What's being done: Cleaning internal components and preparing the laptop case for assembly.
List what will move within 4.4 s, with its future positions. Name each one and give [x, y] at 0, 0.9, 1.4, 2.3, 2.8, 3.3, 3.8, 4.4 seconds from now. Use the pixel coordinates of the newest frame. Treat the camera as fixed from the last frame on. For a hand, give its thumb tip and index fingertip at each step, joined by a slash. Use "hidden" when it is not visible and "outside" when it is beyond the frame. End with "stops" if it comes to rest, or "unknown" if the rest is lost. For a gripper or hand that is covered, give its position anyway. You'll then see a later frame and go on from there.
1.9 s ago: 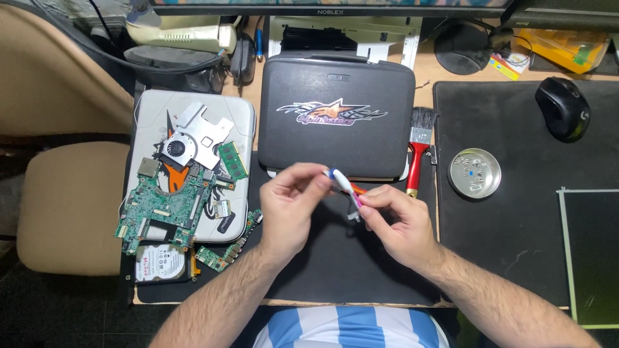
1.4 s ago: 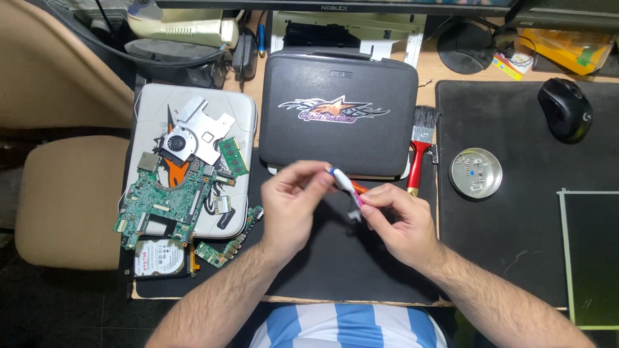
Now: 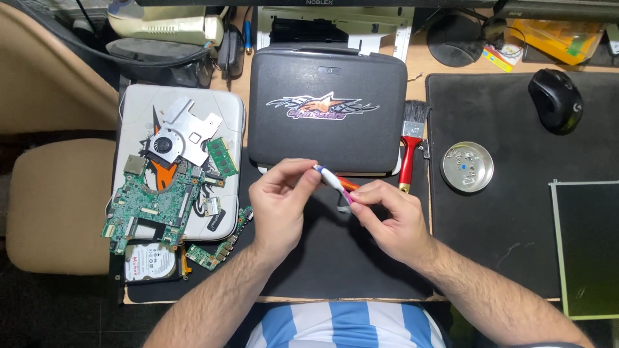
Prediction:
white and pink toothbrush: [348, 198] [352, 195] [353, 197] [355, 197] [352, 198] [352, 199] [352, 198] [382, 175]
short black cable with white connectors: [340, 195] [343, 193] [343, 191] [347, 193] [344, 193] [344, 197] [341, 192] [353, 196]
left hand: [316, 172]/[317, 165] [327, 177]/[332, 169] [326, 176]/[330, 167] [331, 179]/[335, 173] [332, 180]/[336, 175] [325, 176]/[331, 171] [319, 172]/[324, 166] [332, 183]/[335, 178]
right hand: [353, 200]/[350, 199] [354, 200]/[354, 193] [353, 200]/[354, 194] [357, 199]/[358, 195] [353, 199]/[355, 195] [353, 200]/[354, 197] [353, 200]/[356, 198] [384, 177]/[385, 170]

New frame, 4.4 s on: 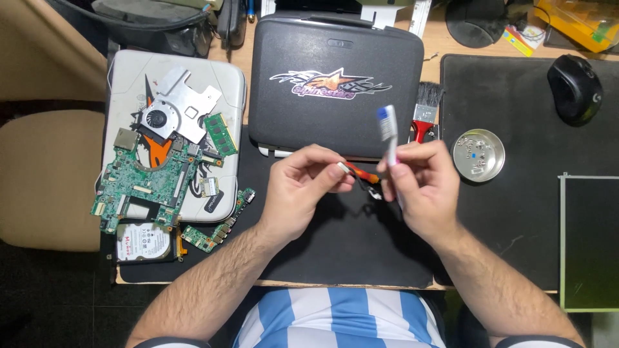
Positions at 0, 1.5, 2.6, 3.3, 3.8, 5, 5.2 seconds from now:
white and pink toothbrush: [394, 160] [383, 179] [361, 179] [355, 179] [354, 179] [351, 180] [350, 182]
short black cable with white connectors: [362, 181] [343, 186] [344, 190] [342, 189] [345, 190] [345, 190] [338, 181]
left hand: [340, 166]/[344, 162] [343, 164]/[348, 148] [331, 155]/[330, 139] [330, 155]/[331, 143] [331, 157]/[333, 149] [333, 160]/[332, 152] [318, 151]/[319, 142]
right hand: [395, 162]/[397, 155] [386, 180]/[378, 179] [364, 182]/[361, 168] [360, 182]/[357, 173] [359, 183]/[358, 175] [356, 181]/[354, 178] [355, 184]/[353, 180]

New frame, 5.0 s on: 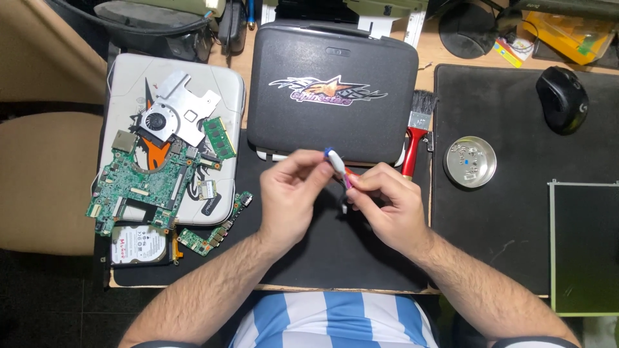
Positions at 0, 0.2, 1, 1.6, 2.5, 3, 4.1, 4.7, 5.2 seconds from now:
short black cable with white connectors: [341, 193] [334, 185] [335, 184] [334, 184] [344, 193] [335, 178] [341, 176] [341, 175] [342, 180]
left hand: [329, 165]/[329, 156] [315, 155]/[316, 147] [316, 153]/[317, 145] [315, 154]/[316, 146] [338, 165]/[337, 157] [325, 155]/[324, 147] [325, 157]/[326, 145] [328, 161]/[328, 149] [336, 168]/[334, 160]

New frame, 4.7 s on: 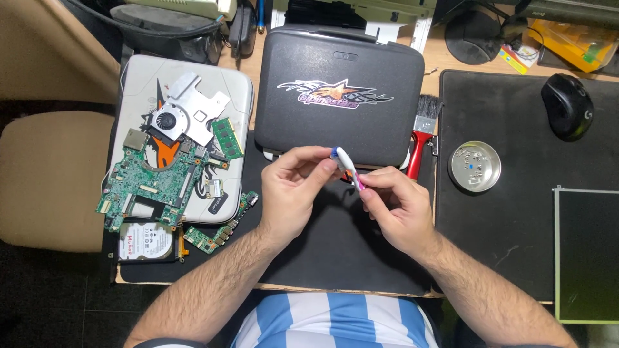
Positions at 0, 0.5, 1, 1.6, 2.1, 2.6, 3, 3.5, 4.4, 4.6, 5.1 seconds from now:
white and pink toothbrush: [360, 185] [358, 185] [359, 187] [359, 186] [361, 180] [393, 165] [379, 172] [386, 186] [360, 200] [358, 204] [355, 208]
short black cable with white connectors: [345, 177] [347, 182] hidden hidden [346, 177] [334, 168] [328, 160] [345, 169] [214, 188] [205, 173] [174, 114]
left hand: [333, 163]/[333, 151] [340, 170]/[339, 162] [333, 162]/[334, 154] [326, 159]/[326, 150] [343, 170]/[343, 160] [333, 169]/[332, 160] [351, 180]/[344, 150] [359, 202]/[363, 185] [220, 196]/[210, 198] [214, 185]/[201, 191] [189, 130]/[182, 133]
right hand: [364, 188]/[359, 178] [361, 188]/[358, 181] [362, 189]/[359, 183] [362, 187]/[360, 183] [364, 183]/[363, 175] [372, 182]/[394, 158] [364, 192]/[382, 167] [373, 198]/[391, 175] [359, 210]/[366, 191] [357, 217]/[360, 195] [353, 219]/[353, 197]

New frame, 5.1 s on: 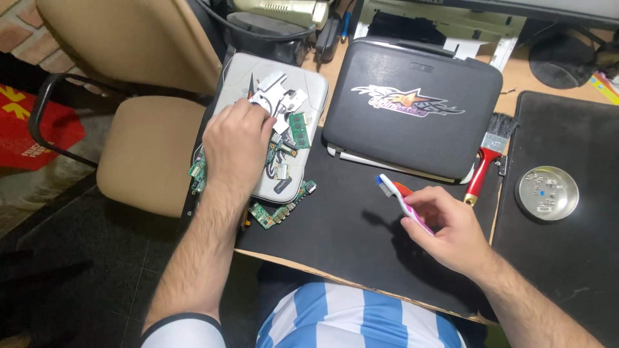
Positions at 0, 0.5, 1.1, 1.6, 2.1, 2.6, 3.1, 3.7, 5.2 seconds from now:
white and pink toothbrush: [409, 210] [406, 215] [437, 223] [501, 252] [500, 248] [488, 244] [520, 152] [510, 142] [510, 142]
short black cable with white connectors: [263, 102] [243, 86] [237, 95] stops
orange-handled screwdriver: [406, 191] [406, 191] [406, 191] [406, 191] [414, 199] [418, 209] [424, 211] [422, 204] [422, 198]
left hand: [272, 117]/[266, 119] [236, 100]/[229, 102] [405, 216]/[373, 224] [454, 257]/[429, 251] [428, 208]/[435, 199] [432, 218]/[431, 205] [429, 218]/[434, 205] [430, 208]/[433, 195] [425, 189]/[435, 196]
right hand: [404, 222]/[407, 201] [401, 223]/[401, 204] [449, 227]/[449, 213] [512, 259]/[524, 249] [539, 272]/[528, 269] [500, 266]/[505, 268] [523, 159]/[525, 160] [446, 194]/[440, 185] [461, 184]/[457, 190]

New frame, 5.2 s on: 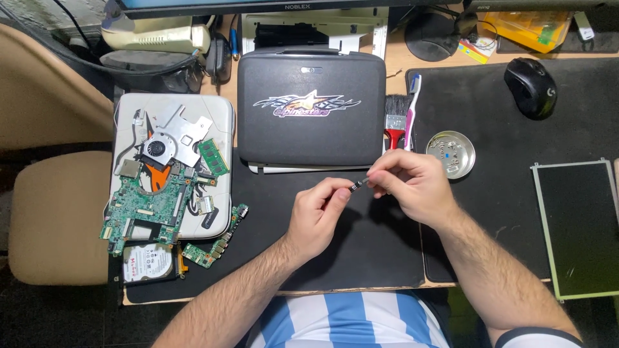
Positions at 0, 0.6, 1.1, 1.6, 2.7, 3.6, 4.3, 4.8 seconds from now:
orange-handled screwdriver: [348, 191] [352, 194] [365, 204] [370, 205] [368, 210] [415, 205] [417, 190] [421, 159]
left hand: [342, 185]/[353, 189] [343, 185]/[346, 175] outside outside outside/[471, 345] [325, 268]/[304, 285] [306, 263]/[311, 263] [324, 266]/[308, 275]
right hand: [371, 172]/[370, 178] [353, 187]/[350, 186] [361, 178]/[361, 191] [365, 173]/[360, 191] [357, 179]/[356, 198] [400, 211]/[413, 197] [420, 215]/[416, 200] [415, 186]/[416, 183]

